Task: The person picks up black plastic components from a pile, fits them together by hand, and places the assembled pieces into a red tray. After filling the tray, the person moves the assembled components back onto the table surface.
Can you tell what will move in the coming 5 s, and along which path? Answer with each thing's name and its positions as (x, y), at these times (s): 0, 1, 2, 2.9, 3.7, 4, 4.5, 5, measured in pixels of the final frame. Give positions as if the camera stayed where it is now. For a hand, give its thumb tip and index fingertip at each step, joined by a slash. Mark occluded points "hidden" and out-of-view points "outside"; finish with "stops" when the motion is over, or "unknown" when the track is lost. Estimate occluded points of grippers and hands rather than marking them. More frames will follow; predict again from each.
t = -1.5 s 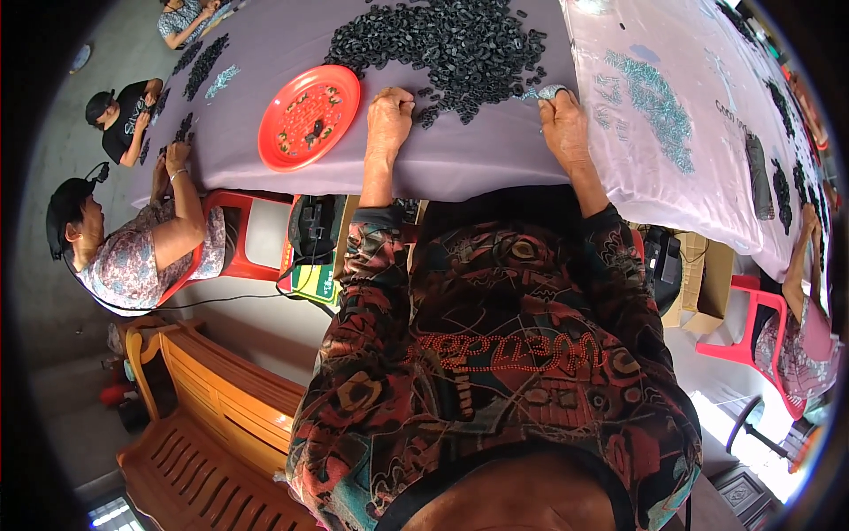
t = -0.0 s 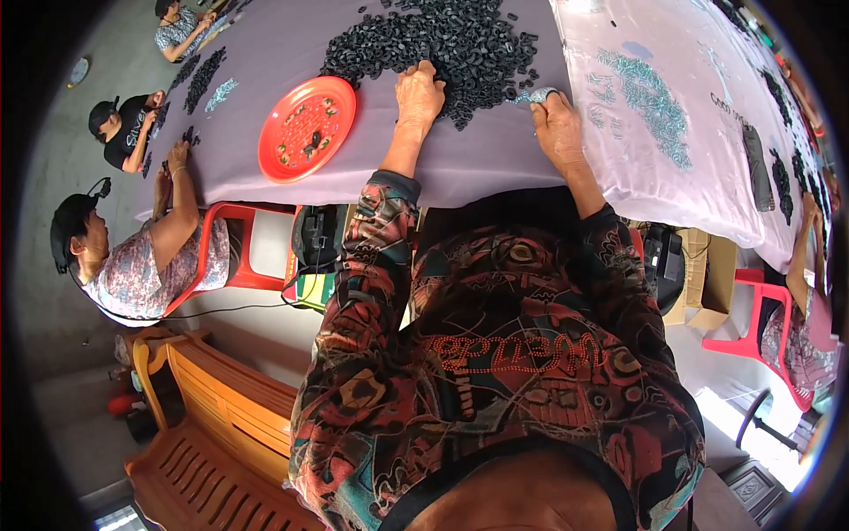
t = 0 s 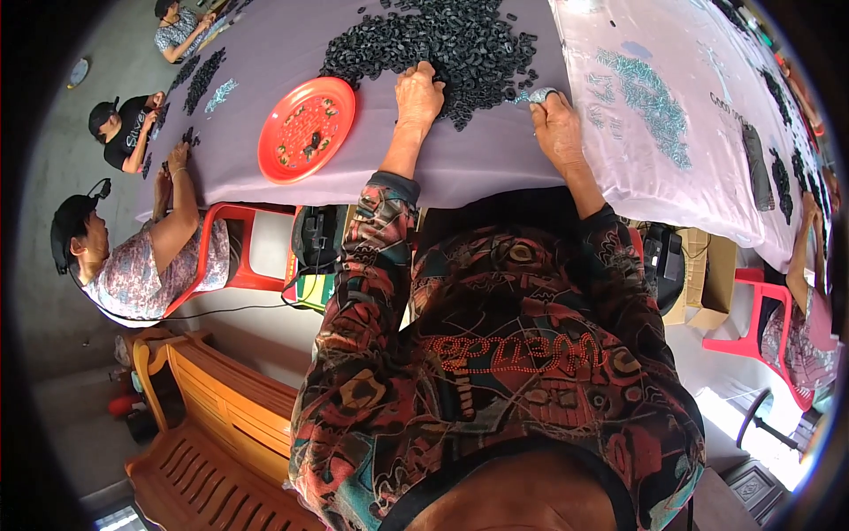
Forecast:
small black plastic component: hidden (414, 75) (483, 95) (515, 132) (425, 84) (377, 77) (280, 98) (319, 83)
left hand: (440, 85)/(430, 75) (413, 79)/(410, 73) (486, 105)/(486, 92) (516, 139)/(513, 138) (423, 89)/(422, 85) (372, 86)/(374, 82) (278, 108)/(281, 102) (318, 91)/(321, 87)
right hand: (535, 106)/(543, 105) (539, 107)/(548, 109) (546, 102)/(548, 95) (530, 133)/(528, 122) (543, 136)/(547, 130) (538, 134)/(543, 127) (454, 129)/(462, 127) (407, 118)/(404, 113)

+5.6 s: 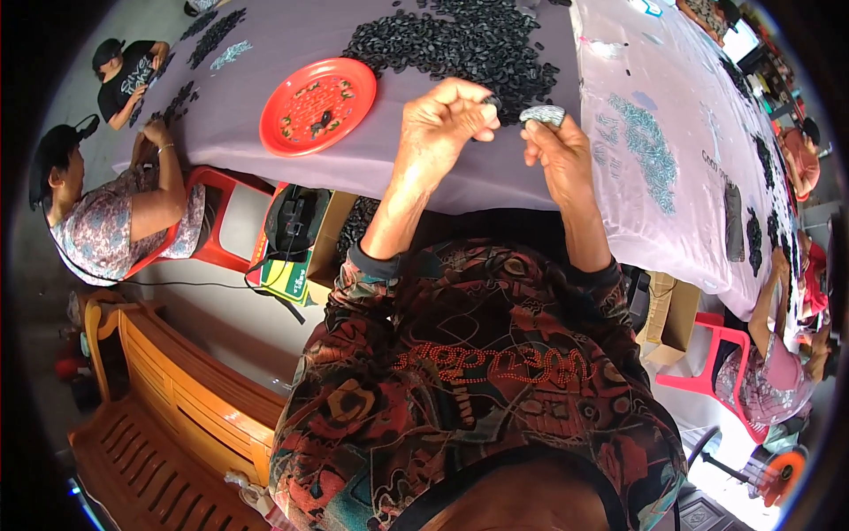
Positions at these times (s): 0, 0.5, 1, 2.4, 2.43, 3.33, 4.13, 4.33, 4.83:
small black plastic component: (492, 102) (521, 134) (527, 143) (540, 159) (540, 160) (532, 172) (527, 174) stops
left hand: (492, 106)/(491, 96) (519, 141)/(517, 138) (520, 149)/(518, 147) (533, 164)/(528, 166) (533, 166)/(527, 169) (524, 177)/(524, 179) (522, 179)/(522, 179) (524, 177)/(522, 177) (523, 182)/(523, 186)
right hand: (528, 121)/(526, 117) (538, 131)/(533, 127) (540, 146)/(545, 161) (544, 180)/(555, 170) (543, 183)/(555, 172) (528, 183)/(540, 179) stops

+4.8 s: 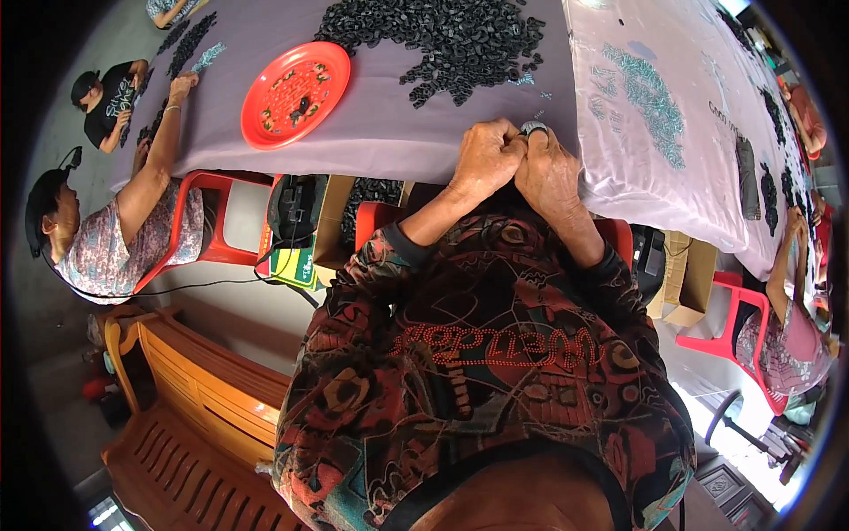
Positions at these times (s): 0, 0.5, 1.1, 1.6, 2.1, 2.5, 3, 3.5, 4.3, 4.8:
small black plastic component: (519, 137) (520, 135) hidden hidden hidden (321, 97) stops
left hand: (516, 143)/(516, 147) (515, 142)/(515, 145) (416, 62)/(415, 65) (308, 82)/(301, 83) (306, 96)/(296, 97) (379, 71)/(374, 69) (439, 85)/(439, 77) (428, 87)/(423, 81) (425, 101)/(415, 90) (425, 78)/(426, 74)
right hand: (525, 145)/(534, 145) (522, 145)/(531, 143) (540, 121)/(551, 123) (512, 83)/(520, 76) (534, 89)/(543, 93) (553, 98)/(556, 99) (549, 103)/(552, 104) stops

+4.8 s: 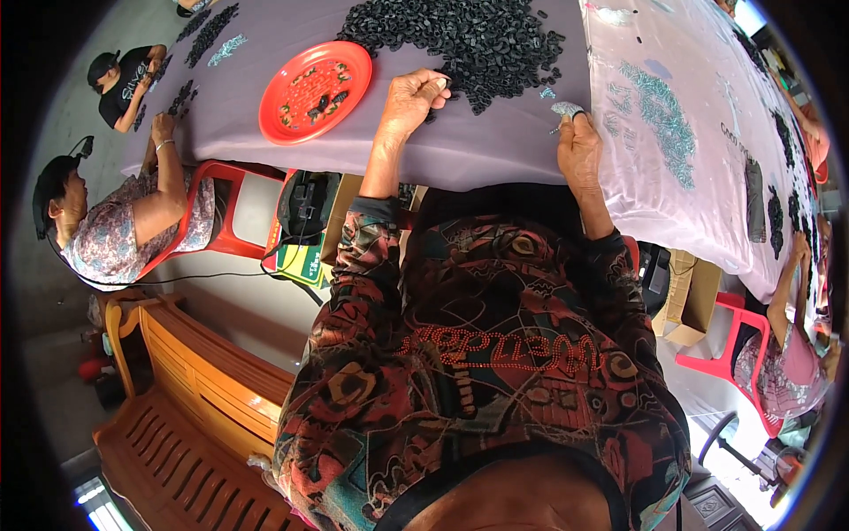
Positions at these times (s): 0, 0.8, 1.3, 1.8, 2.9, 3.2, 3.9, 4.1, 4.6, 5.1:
left hand: (445, 85)/(445, 81) (426, 109)/(419, 99) (416, 93)/(412, 85) (427, 94)/(423, 87) (484, 96)/(481, 85) (478, 94)/(476, 87) (485, 81)/(493, 69) (495, 77)/(495, 63) (492, 63)/(481, 59) (490, 75)/(490, 75)

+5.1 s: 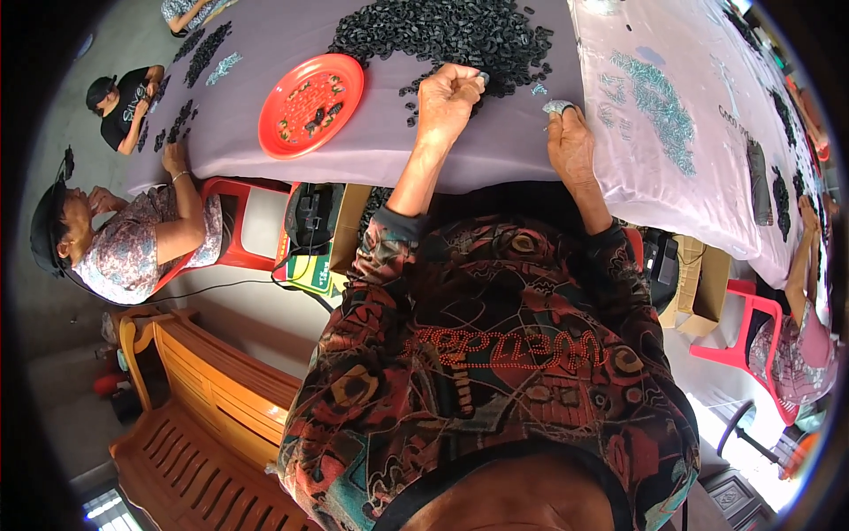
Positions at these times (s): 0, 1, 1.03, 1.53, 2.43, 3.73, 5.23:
small black plastic component: (483, 78) (491, 99) (492, 99) (496, 103) (521, 119) (526, 118) (548, 194)
left hand: (479, 77)/(479, 76) (488, 100)/(487, 97) (488, 101)/(487, 98) (500, 110)/(493, 107) (523, 126)/(522, 121) (523, 123)/(526, 125) (542, 203)/(547, 202)
right hand: (553, 115)/(558, 116) (560, 112)/(564, 118) (560, 113)/(564, 118) (553, 112)/(554, 115) (546, 112)/(543, 107) (540, 119)/(537, 119) (487, 114)/(487, 109)

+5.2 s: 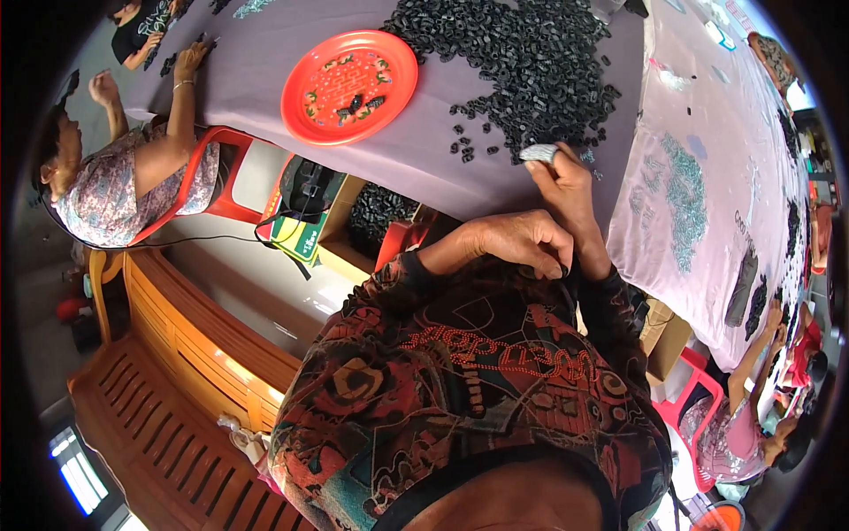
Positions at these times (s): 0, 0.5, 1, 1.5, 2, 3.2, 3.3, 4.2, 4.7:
small black plastic component: (564, 269) (548, 198) (558, 152) (569, 165) (575, 168) (559, 169) (559, 169) (550, 179) (548, 177)
left hand: (556, 277)/(560, 276) (543, 201)/(548, 197) (557, 157)/(556, 152) (566, 171)/(567, 165) (570, 173)/(571, 169) (558, 171)/(555, 172) (559, 172)/(555, 173) (551, 185)/(549, 184) (549, 181)/(549, 182)
right hand: (533, 164)/(535, 158) (507, 141)/(507, 138) (581, 151)/(576, 144) (588, 167)/(587, 158) (588, 170)/(586, 172) (565, 185)/(572, 177) (564, 186)/(572, 177) (552, 194)/(562, 191) (552, 191)/(559, 189)

